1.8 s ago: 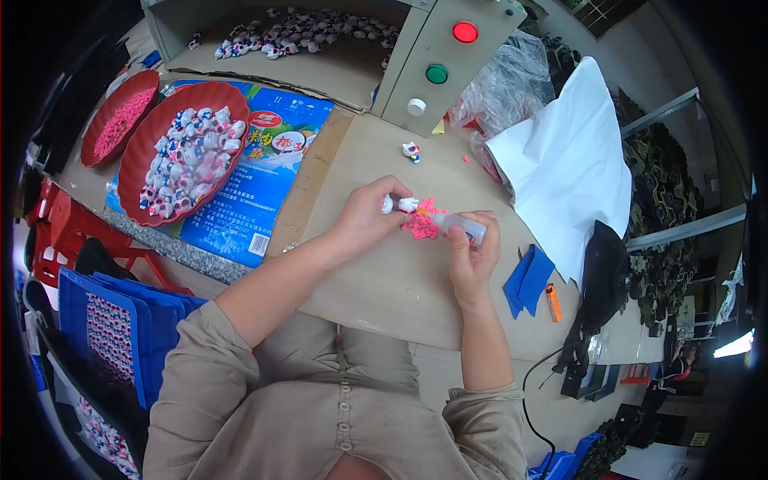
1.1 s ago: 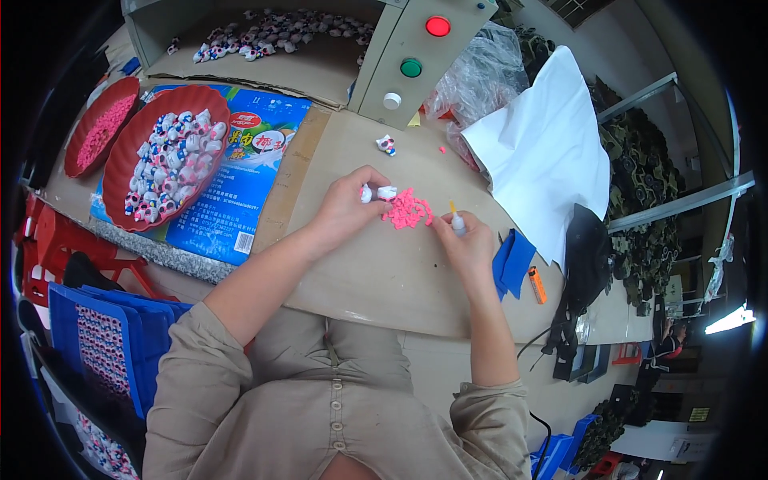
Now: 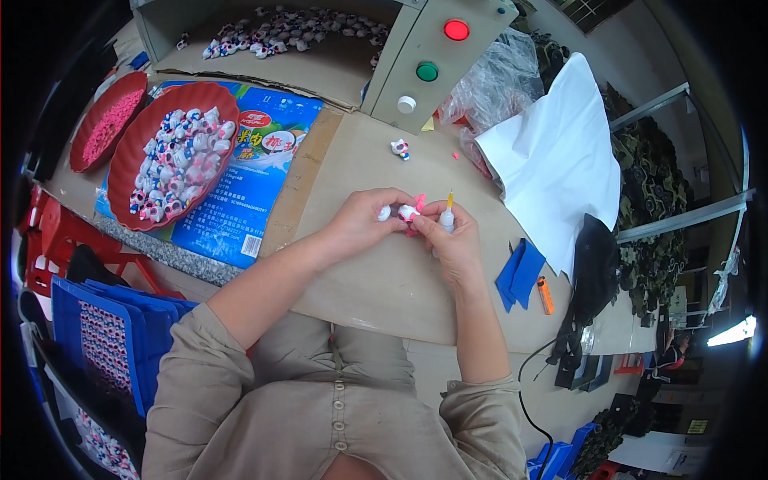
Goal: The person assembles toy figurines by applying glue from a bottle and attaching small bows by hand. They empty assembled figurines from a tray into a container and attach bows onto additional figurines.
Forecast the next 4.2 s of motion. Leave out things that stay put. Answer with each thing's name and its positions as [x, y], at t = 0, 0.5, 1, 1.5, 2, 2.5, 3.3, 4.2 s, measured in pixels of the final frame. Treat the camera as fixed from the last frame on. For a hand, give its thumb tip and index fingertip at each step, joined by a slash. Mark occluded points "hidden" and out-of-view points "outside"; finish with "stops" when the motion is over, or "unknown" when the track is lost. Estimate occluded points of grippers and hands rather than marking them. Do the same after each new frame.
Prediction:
glue bottle with yellow nozzle: [446, 220] [442, 223] [442, 223] [449, 225] [444, 223] [440, 225] [462, 209] [456, 218]
white toy figurine: [400, 149] [400, 149] [400, 149] [400, 149] [400, 149] [400, 149] [400, 149] [393, 196]
left hand: [404, 227]/[413, 209] [401, 228]/[412, 211] [410, 214]/[417, 203] [416, 217]/[422, 208] [410, 216]/[419, 203] [409, 214]/[419, 203] [370, 149]/[361, 143] [396, 209]/[401, 190]
right hand: [418, 221]/[423, 214] [415, 219]/[417, 216] [418, 218]/[417, 212] [424, 223]/[424, 219] [421, 215]/[420, 212] [419, 217]/[418, 213] [477, 203]/[467, 189] [453, 218]/[454, 209]

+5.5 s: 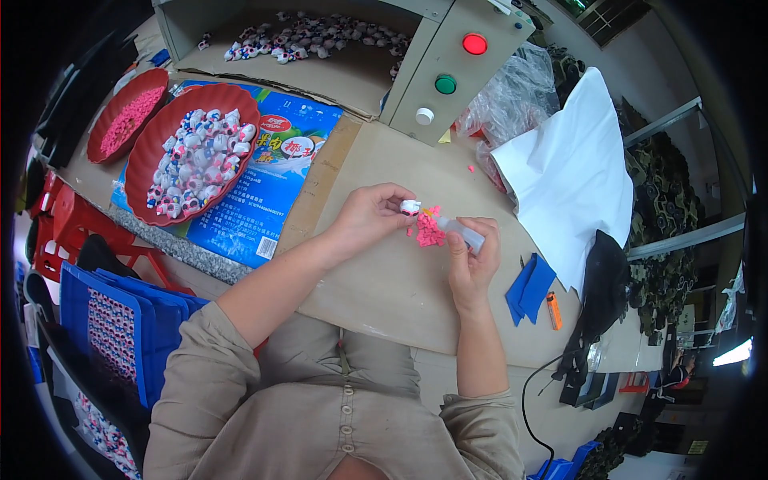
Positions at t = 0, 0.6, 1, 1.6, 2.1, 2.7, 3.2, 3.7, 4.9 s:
glue bottle with yellow nozzle: [463, 234] [472, 231] [485, 224] [477, 240] [466, 229] [456, 226] [453, 227] [449, 231] [493, 233]
left hand: [412, 222]/[416, 205] [410, 220]/[415, 202] [410, 221]/[415, 202] [412, 220]/[417, 204] [415, 223]/[424, 202] [412, 230]/[427, 215] [415, 227]/[427, 212] [415, 221]/[424, 214] [468, 222]/[472, 211]
right hand: [451, 234]/[466, 223] [466, 231]/[474, 221] [487, 224]/[493, 214] [466, 248]/[463, 241] [441, 224]/[442, 222] [430, 221]/[433, 218] [429, 219]/[429, 218] [426, 226]/[426, 220] [499, 205]/[497, 209]

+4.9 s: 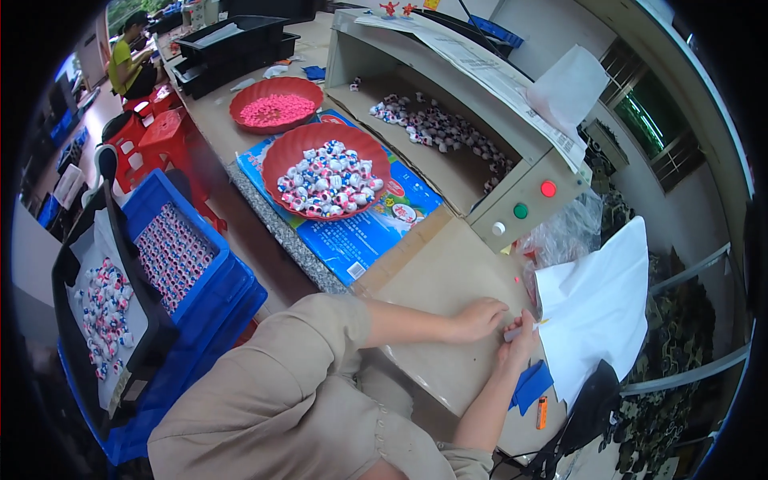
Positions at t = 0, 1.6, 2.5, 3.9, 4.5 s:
glue bottle with yellow nozzle: [516, 334] [513, 335] [512, 337] [514, 333] [505, 319]
bunch of white and blue figurines: [408, 118] [408, 118] [408, 118] [442, 236] [462, 264]
left hand: [500, 318]/[506, 312] [345, 177]/[359, 162] [377, 112]/[376, 112] [464, 216]/[466, 216] [452, 250]/[459, 235]

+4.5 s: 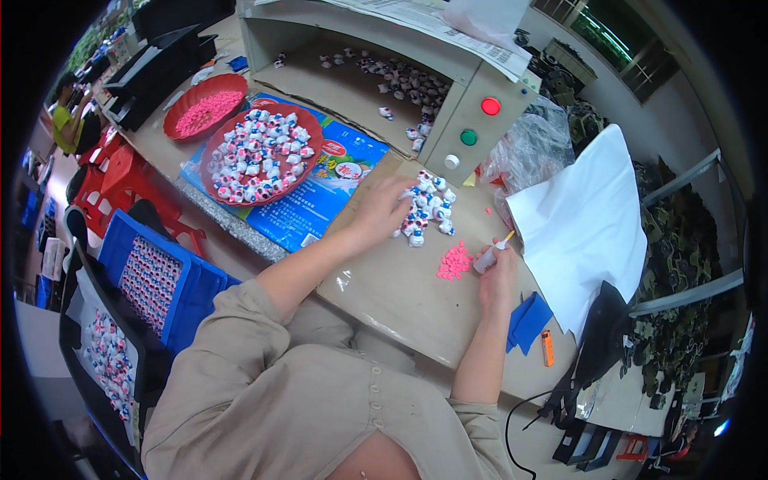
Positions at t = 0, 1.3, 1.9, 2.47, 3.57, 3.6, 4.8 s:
glue bottle with yellow nozzle: [487, 258] hidden hidden hidden [491, 257] [491, 259] [508, 251]
large red scalloped tray: [262, 154] [249, 181] [61, 358] [57, 369] [260, 165] [269, 160] [291, 148]
heap of figurines with pink bows: [260, 156] [239, 189] [60, 362] [90, 369] hidden hidden hidden
left hand: [410, 197]/[415, 180] [236, 231]/[245, 205] [78, 397]/[75, 381] [69, 405]/[56, 398] [215, 171]/[226, 170] [220, 168]/[229, 169] [402, 247]/[411, 234]
right hand: [502, 244]/[497, 241] [489, 252]/[491, 241] [486, 239]/[487, 235] [487, 221]/[489, 214] [510, 257]/[504, 246] [508, 254]/[501, 243] [520, 249]/[514, 243]

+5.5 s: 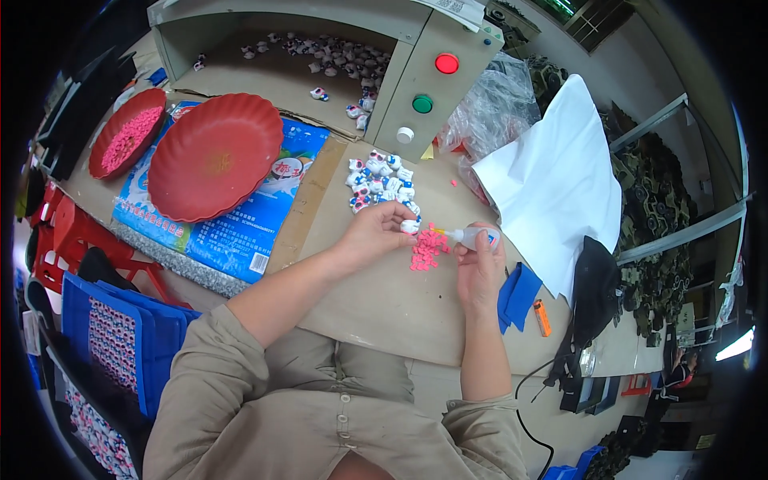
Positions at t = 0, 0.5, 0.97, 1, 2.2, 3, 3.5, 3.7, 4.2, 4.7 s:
glue bottle with yellow nozzle: [475, 239] [466, 249] [465, 250] [465, 250] [462, 251] [465, 251] [465, 251] [468, 251] [478, 245] [450, 272]
right hand: [487, 233]/[478, 227] [461, 251]/[468, 240] [460, 252]/[467, 242] [460, 251]/[467, 242] [451, 254]/[465, 244] [455, 252]/[467, 244] [457, 251]/[466, 244] [463, 249]/[471, 243] [475, 248]/[486, 233] [432, 273]/[438, 265]

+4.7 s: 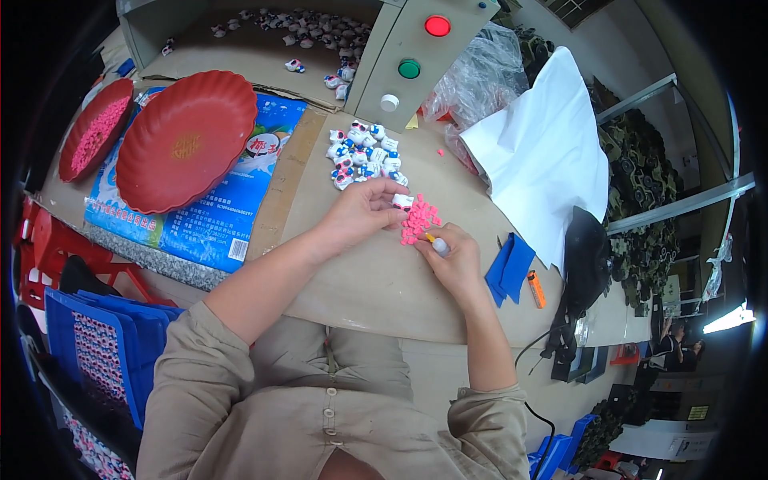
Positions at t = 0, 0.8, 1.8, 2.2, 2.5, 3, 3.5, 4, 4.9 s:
glue bottle with yellow nozzle: [440, 246] [450, 225] [442, 231] [456, 222] [463, 213] [478, 209] [470, 223] [456, 223] [454, 224]
white toy figurine: [403, 202] [408, 217] [403, 217] [341, 170] [335, 174] [325, 181] stops
white toy figurine: hidden hidden hidden hidden [366, 188] [392, 213] [397, 197] stops
left hand: [404, 215]/[409, 196] [408, 230]/[420, 209] [404, 225]/[413, 213] [372, 174]/[372, 161] [359, 204]/[362, 178] [398, 212]/[398, 209] [400, 210]/[403, 188] [400, 214]/[403, 194] [402, 215]/[403, 196]
right hand: [422, 247]/[427, 238] [420, 224]/[424, 221] [416, 226]/[417, 220] [470, 206]/[457, 198] [477, 203]/[462, 191] [494, 207]/[485, 199] [464, 221]/[470, 213] [447, 224]/[458, 216] [442, 225]/[457, 216]

